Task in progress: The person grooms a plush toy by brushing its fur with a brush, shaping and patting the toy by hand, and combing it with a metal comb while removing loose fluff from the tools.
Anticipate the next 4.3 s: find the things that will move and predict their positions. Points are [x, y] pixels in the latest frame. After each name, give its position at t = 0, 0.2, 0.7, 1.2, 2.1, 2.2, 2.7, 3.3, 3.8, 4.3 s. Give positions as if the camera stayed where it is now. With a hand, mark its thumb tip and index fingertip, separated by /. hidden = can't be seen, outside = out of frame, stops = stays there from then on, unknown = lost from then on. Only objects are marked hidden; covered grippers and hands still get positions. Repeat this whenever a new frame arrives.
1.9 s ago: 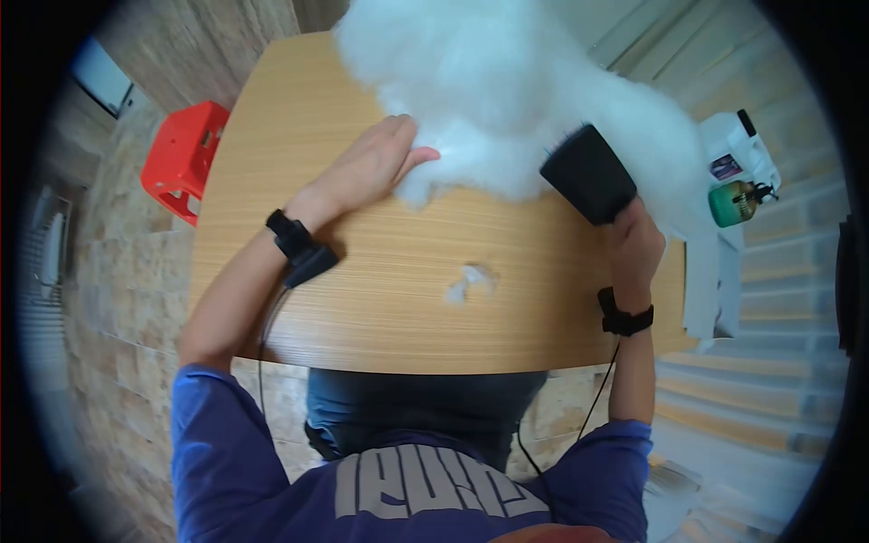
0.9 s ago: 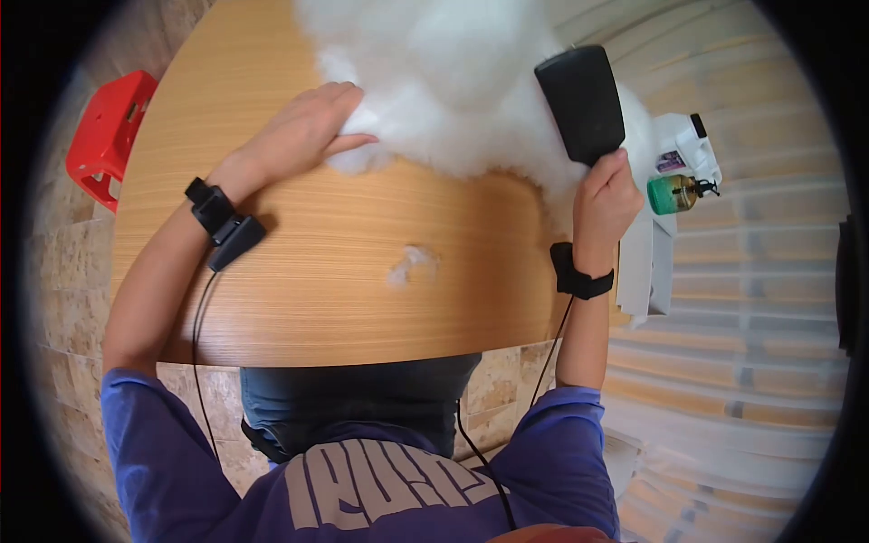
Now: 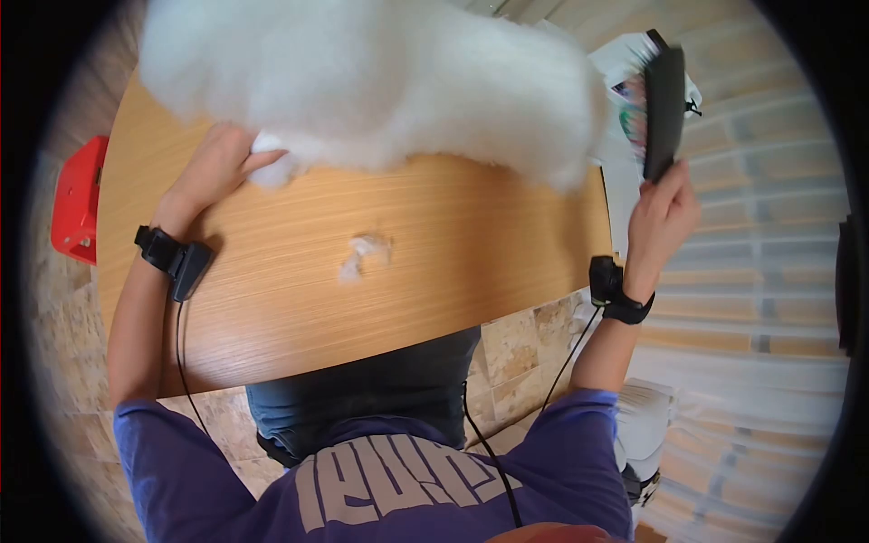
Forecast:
white fluffy plush toy: [373, 84] [370, 78] [364, 90] [354, 86] [356, 99] [369, 103] [301, 77] [305, 70] [314, 83] [280, 76]
black paddle hairbrush: [661, 122] [545, 48] [611, 127] [607, 95] [579, 176] [605, 175] [432, 17] [525, 115] [602, 195] [298, 11]
left hand: [283, 151]/[272, 134] [275, 153]/[267, 136] [265, 150]/[259, 131] [249, 161]/[236, 142] [205, 155]/[195, 146] [206, 151]/[197, 144] [208, 146]/[198, 134] [205, 142]/[200, 127] [199, 147]/[188, 126] [212, 144]/[202, 104]
right hand: [677, 159]/[652, 183] [626, 75]/[615, 115] [633, 141]/[627, 172] [641, 124]/[628, 158] [604, 192]/[602, 218] [621, 196]/[613, 224] [465, 7]/[478, 43] [556, 127]/[556, 155] [631, 213]/[630, 239] outside/[435, 49]

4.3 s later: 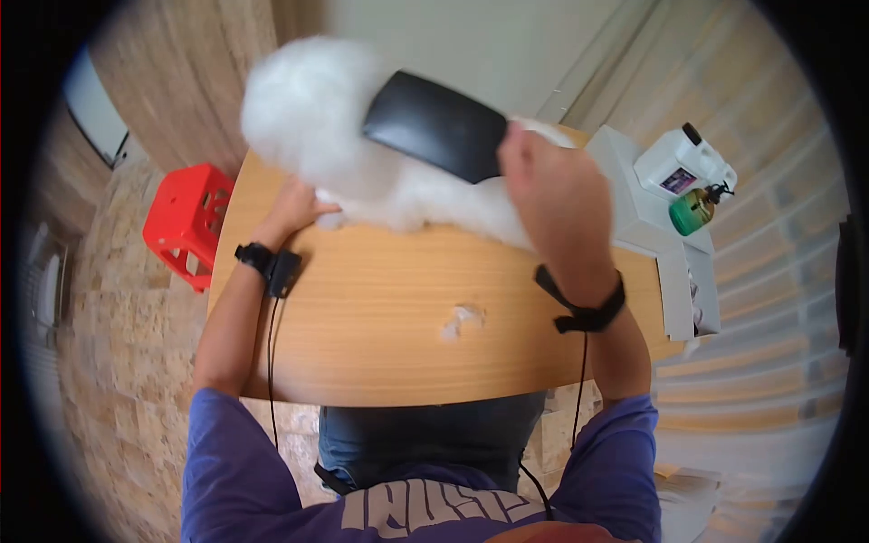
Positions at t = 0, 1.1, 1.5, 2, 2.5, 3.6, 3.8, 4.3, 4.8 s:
white fluffy plush toy: [401, 163] [393, 129] [404, 141] [390, 133] [410, 161] [446, 166] [433, 168] [421, 150] [400, 126]
black paddle hairbrush: [445, 132] [460, 163] [599, 191] [449, 183] [617, 208] [639, 210] [587, 168] [599, 147] [551, 121]
left hand: [340, 206]/[334, 170] [334, 203]/[319, 189] [339, 200]/[335, 181] [326, 200]/[318, 188] [338, 198]/[336, 177] [328, 197]/[326, 179] [338, 199]/[332, 182] [340, 202]/[333, 179] [369, 209]/[352, 184]
right hand: [515, 129]/[530, 171] [529, 153]/[545, 163] [632, 200]/[633, 200] [515, 178]/[521, 174] [646, 220]/[651, 222] [668, 214]/[673, 225] [633, 181]/[632, 192] [622, 161]/[631, 183] [583, 138]/[580, 172]

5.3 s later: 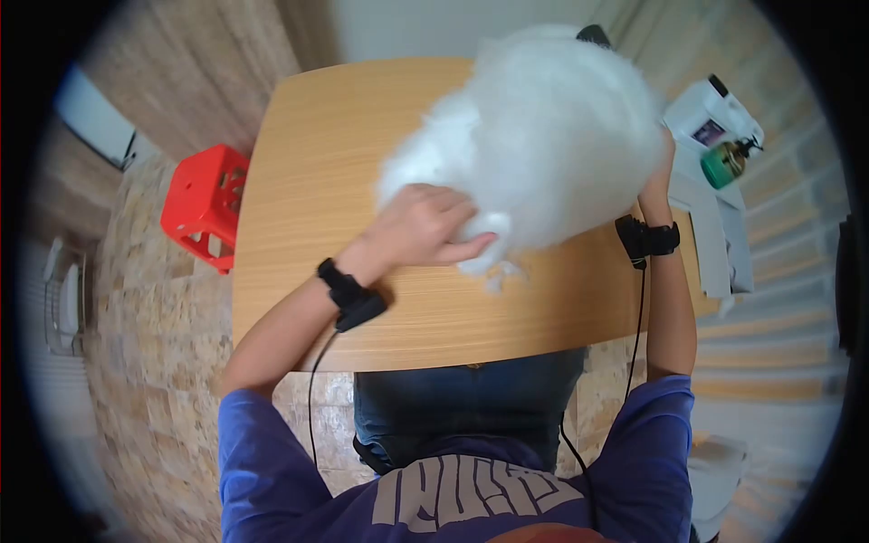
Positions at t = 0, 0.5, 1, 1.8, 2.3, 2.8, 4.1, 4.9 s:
white fluffy plush toy: [523, 149] [548, 154] [500, 119] [492, 118] [512, 111] [516, 125] [540, 95] [553, 110]
black paddle hairbrush: [595, 38] [688, 123] [724, 139] [578, 129] [688, 79] [617, 61] [697, 75] [677, 70]
left hand: [479, 242]/[454, 220] [445, 178]/[437, 150] [420, 171]/[428, 146] [420, 153]/[410, 136] [418, 157]/[409, 146] [423, 151]/[398, 68] [527, 135]/[525, 73] [530, 102]/[517, 68]
right hand: [636, 115]/[633, 130] [665, 157]/[668, 189] [683, 175]/[692, 218] [652, 116]/[669, 150] [715, 85]/[700, 133] [665, 71]/[651, 110] [742, 77]/[732, 108] [708, 60]/[697, 86]

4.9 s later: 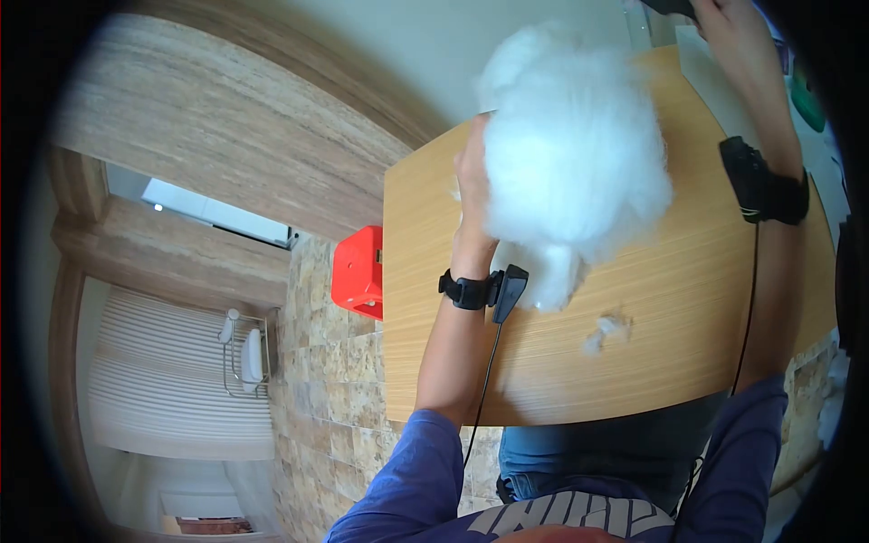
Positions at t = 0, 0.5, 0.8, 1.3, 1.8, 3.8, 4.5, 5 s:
white fluffy plush toy: [563, 163] [553, 169] [566, 168] [557, 191] [568, 175] hidden hidden hidden
black paddle hairbrush: [668, 7] [600, 141] [607, 122] [617, 94] hidden hidden [563, 195] [642, 68]
left hand: [549, 156]/[518, 126] [527, 144]/[495, 111] [526, 154]/[502, 127] [533, 159]/[513, 124] [526, 155]/[505, 133] unknown
right hand: outside/[704, 9] [636, 36]/[684, 67] outside/[711, 4] [649, 16]/[701, 61] unknown

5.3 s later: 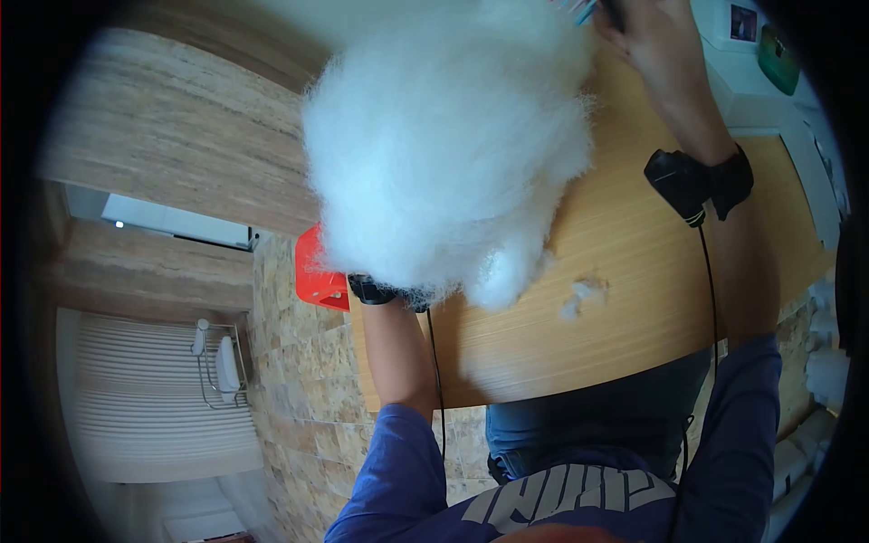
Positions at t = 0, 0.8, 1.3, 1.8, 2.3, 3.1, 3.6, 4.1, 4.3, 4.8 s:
white fluffy plush toy: hidden hidden hidden hidden hidden [445, 160] [434, 123] [505, 147] [495, 138] [517, 122]
black paddle hairbrush: [604, 14] outside [477, 31] [606, 2] [703, 194] hidden hidden hidden hidden hidden
right hand: outside/[593, 8] outside outside/[641, 49] outside/[706, 53] [730, 199]/[740, 217] [467, 182]/[442, 61] [429, 290]/[430, 280] [505, 168]/[444, 84] [490, 147]/[454, 102] [485, 36]/[498, 44]

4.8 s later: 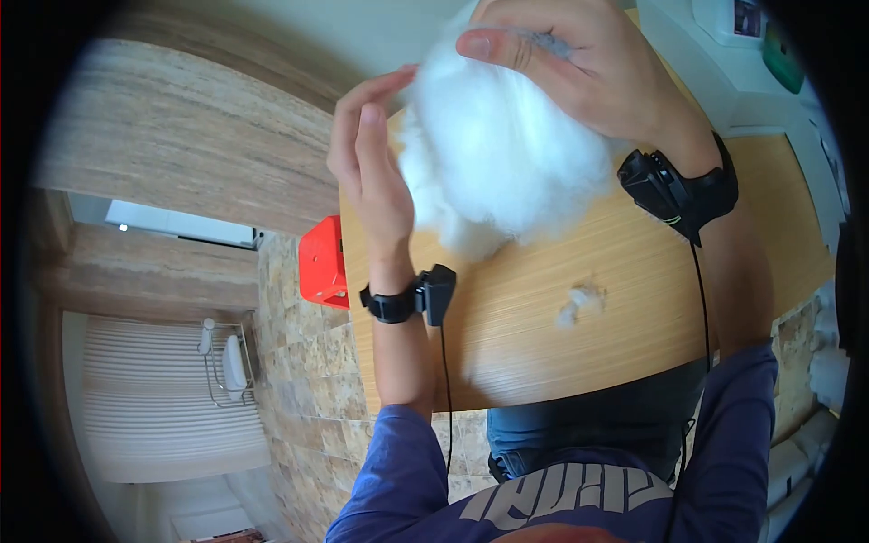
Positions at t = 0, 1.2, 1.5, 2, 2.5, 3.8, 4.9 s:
white fluffy plush toy: [505, 143] [454, 85] [472, 106] [388, 137] [388, 169] [504, 135] [477, 157]
left hand: [372, 113]/[399, 76] [452, 187]/[448, 183] [436, 228]/[432, 222] [420, 234]/[416, 225] [454, 248]/[448, 238] [525, 214]/[502, 178] [371, 73]/[398, 36]
right hand: [467, 51]/[484, 56] outside [419, 228]/[380, 97] [559, 89]/[561, 57] [542, 135]/[537, 118] unknown

